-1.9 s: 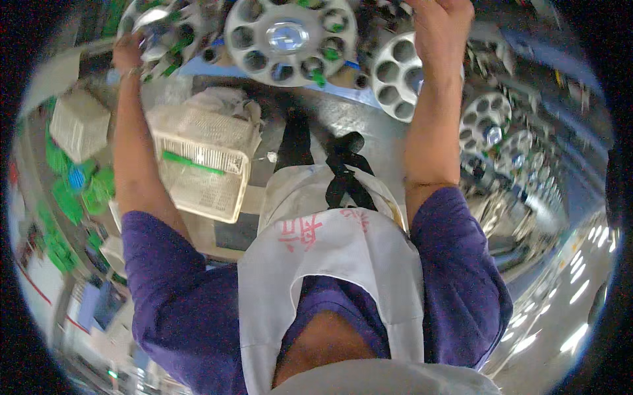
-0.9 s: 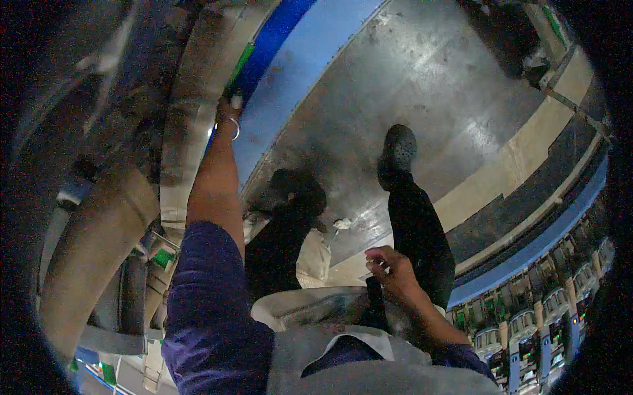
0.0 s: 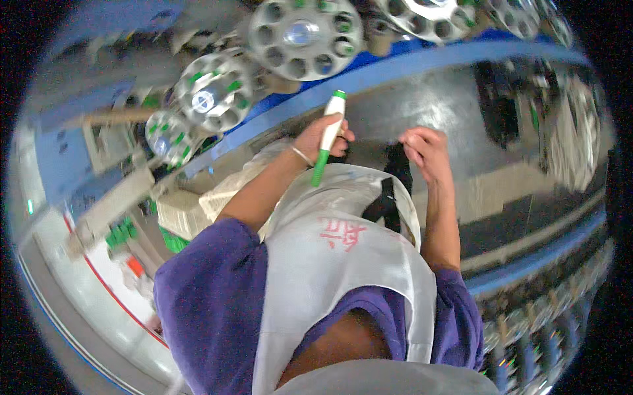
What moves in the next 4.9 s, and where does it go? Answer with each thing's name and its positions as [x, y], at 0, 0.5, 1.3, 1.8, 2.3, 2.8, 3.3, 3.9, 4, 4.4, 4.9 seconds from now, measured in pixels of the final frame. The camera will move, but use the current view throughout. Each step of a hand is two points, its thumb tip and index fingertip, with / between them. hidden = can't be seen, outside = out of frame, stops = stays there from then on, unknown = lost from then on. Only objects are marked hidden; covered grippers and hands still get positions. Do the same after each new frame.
partly wound yarn bobbin on green tube: [331, 128] [246, 118] hidden hidden hidden hidden hidden hidden hidden hidden hidden
cart with beige sack of yarn bobbins: [572, 133] [572, 133] [572, 133] [572, 133] [575, 131] [562, 131] [583, 130] [589, 128] [589, 128] hidden [554, 132]
left hand: [335, 110]/[348, 127] [236, 109]/[246, 109] [206, 83]/[205, 86] [339, 36]/[337, 37] [558, 88]/[556, 88] [552, 93]/[547, 83] unknown
right hand: [406, 136]/[402, 138] [259, 190]/[262, 188] [491, 168]/[491, 158] [516, 135]/[513, 125] [566, 138]/[571, 138] [572, 153]/[571, 145] [584, 164]/[583, 172] [597, 121]/[598, 125] [593, 116]/[593, 118] unknown

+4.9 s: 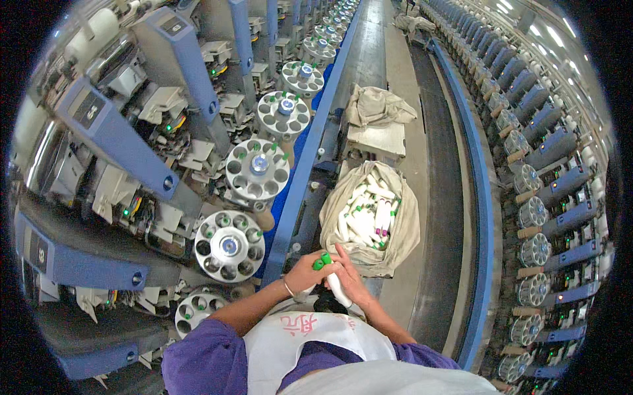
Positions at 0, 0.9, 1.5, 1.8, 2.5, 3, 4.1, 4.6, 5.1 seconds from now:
cart with beige sack of yarn bobbins: [370, 217] [370, 217] [370, 217] [370, 217] [370, 217] [370, 217] [380, 153] [393, 115] [393, 115]
pair of white yarn bobbins with green tips: [332, 278] [336, 119] [333, 91] [332, 85] [344, 68] [323, 74] [330, 54] hidden hidden
white yarn bobbin with green tip: hidden hidden hidden hidden hidden hidden [385, 99] [348, 65] [354, 57]
left hand: [330, 265]/[334, 258] [313, 94]/[322, 101] [304, 78]/[312, 81] [312, 70]/[318, 76] [342, 58]/[340, 61] [322, 68]/[317, 69] [371, 92]/[371, 96] [337, 56]/[339, 58] [346, 48]/[348, 50]
right hand: [335, 267]/[335, 248] [384, 127]/[382, 125] [396, 104]/[393, 104] [410, 117]/[406, 120] [371, 75]/[369, 76] [342, 75]/[341, 76] [384, 100]/[386, 101] [390, 78]/[389, 79] [376, 71]/[376, 72]

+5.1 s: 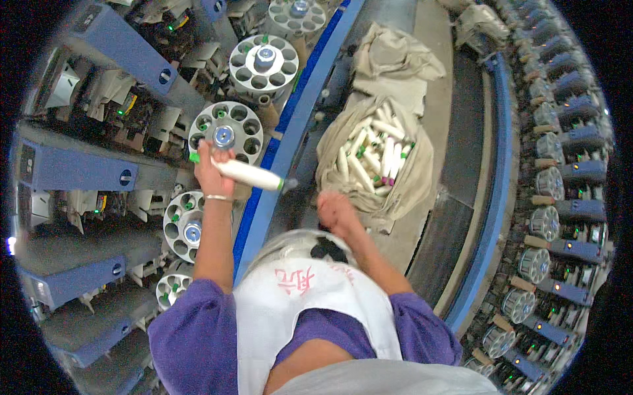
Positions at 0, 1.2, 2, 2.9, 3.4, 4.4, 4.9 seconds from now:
white yarn bobbin with green tip: [242, 173] [252, 75] hidden hidden hidden hidden hidden
white yarn bobbin with green tip: hidden hidden [380, 108] [284, 77] [283, 85] hidden hidden
left hand: [207, 140]/[217, 145] [265, 66]/[264, 65] [202, 132]/[200, 131] [259, 56]/[267, 62] [280, 79]/[278, 79] [398, 56]/[395, 57] [408, 46]/[414, 40]
right hand: [322, 196]/[321, 202] [294, 77]/[286, 82] [378, 113]/[380, 105] [353, 88]/[359, 86] [311, 71]/[305, 78] [421, 52]/[423, 53] [416, 42]/[411, 44]

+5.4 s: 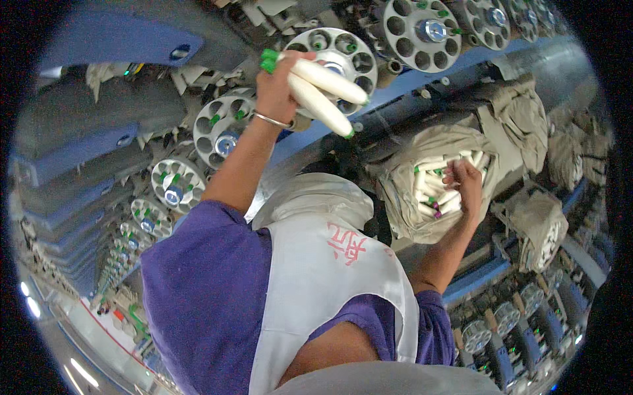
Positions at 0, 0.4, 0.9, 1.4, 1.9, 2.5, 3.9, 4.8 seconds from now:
pair of white yarn bobbins with green tips: [318, 91] [370, 93] [447, 77] [471, 49] [484, 43] [480, 21] [400, 41] hidden
left hand: [298, 55]/[311, 56] [344, 44]/[355, 52] [424, 33]/[427, 37] [444, 10]/[446, 15] [466, 7]/[468, 15] [487, 30]/[482, 30] unknown
right hand: [463, 169]/[459, 172] [409, 122]/[416, 109] [494, 140]/[491, 131] [515, 140]/[513, 139] [503, 93]/[494, 92] [519, 37]/[515, 40] outside outside

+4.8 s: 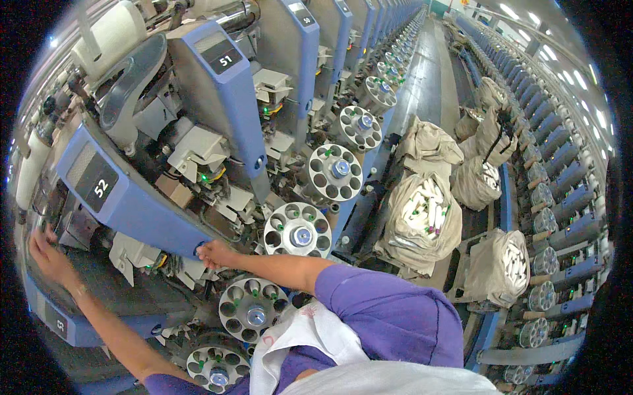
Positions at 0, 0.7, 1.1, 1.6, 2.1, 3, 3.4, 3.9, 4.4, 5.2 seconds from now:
pair of white yarn bobbins with green tips: hidden hidden hidden [408, 234] [391, 204] [367, 159] [355, 163] [362, 176] [319, 198] [292, 213]
left hand: [43, 235]/[42, 228] [341, 279]/[338, 274] [400, 225]/[402, 228] [402, 219]/[404, 224] [393, 181]/[377, 176] [361, 131]/[363, 132] [341, 143]/[346, 141] [348, 158]/[352, 156] [317, 184]/[313, 188] [285, 230]/[274, 231]
right hand: [198, 248]/[204, 258] [361, 253]/[357, 249] [415, 200]/[413, 196] [427, 210]/[423, 201] [420, 200]/[410, 201] [410, 144]/[409, 145] [405, 160]/[403, 159] [398, 171]/[395, 177] [348, 160]/[344, 168] [392, 161]/[390, 161]

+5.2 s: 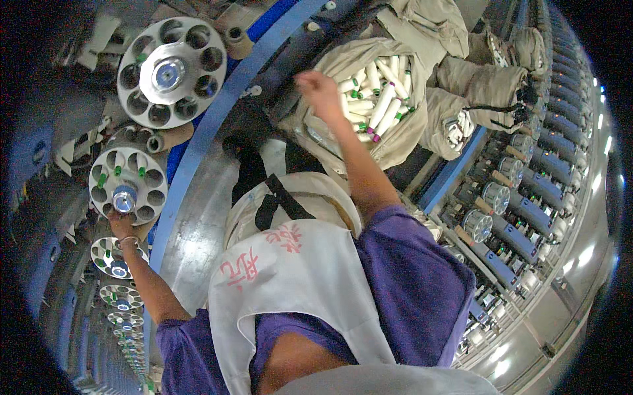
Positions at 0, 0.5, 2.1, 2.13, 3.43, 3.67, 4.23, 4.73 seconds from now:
pair of white yarn bobbins with green tips: hidden [360, 122] [193, 110] [192, 107] [173, 76] [161, 75] [161, 75] hidden
left hand: [120, 210]/[112, 209] [339, 143]/[355, 128] [133, 125]/[147, 113] [131, 120]/[145, 108] [162, 56]/[156, 58] [215, 95]/[234, 104] [99, 161]/[99, 159] [246, 32]/[246, 19]
right hand: [297, 86]/[295, 82] [358, 122]/[362, 120] [341, 30]/[337, 33] [332, 33]/[328, 31] [238, 49]/[238, 58] [256, 42]/[254, 53] [394, 81]/[396, 82] [401, 82]/[400, 77]

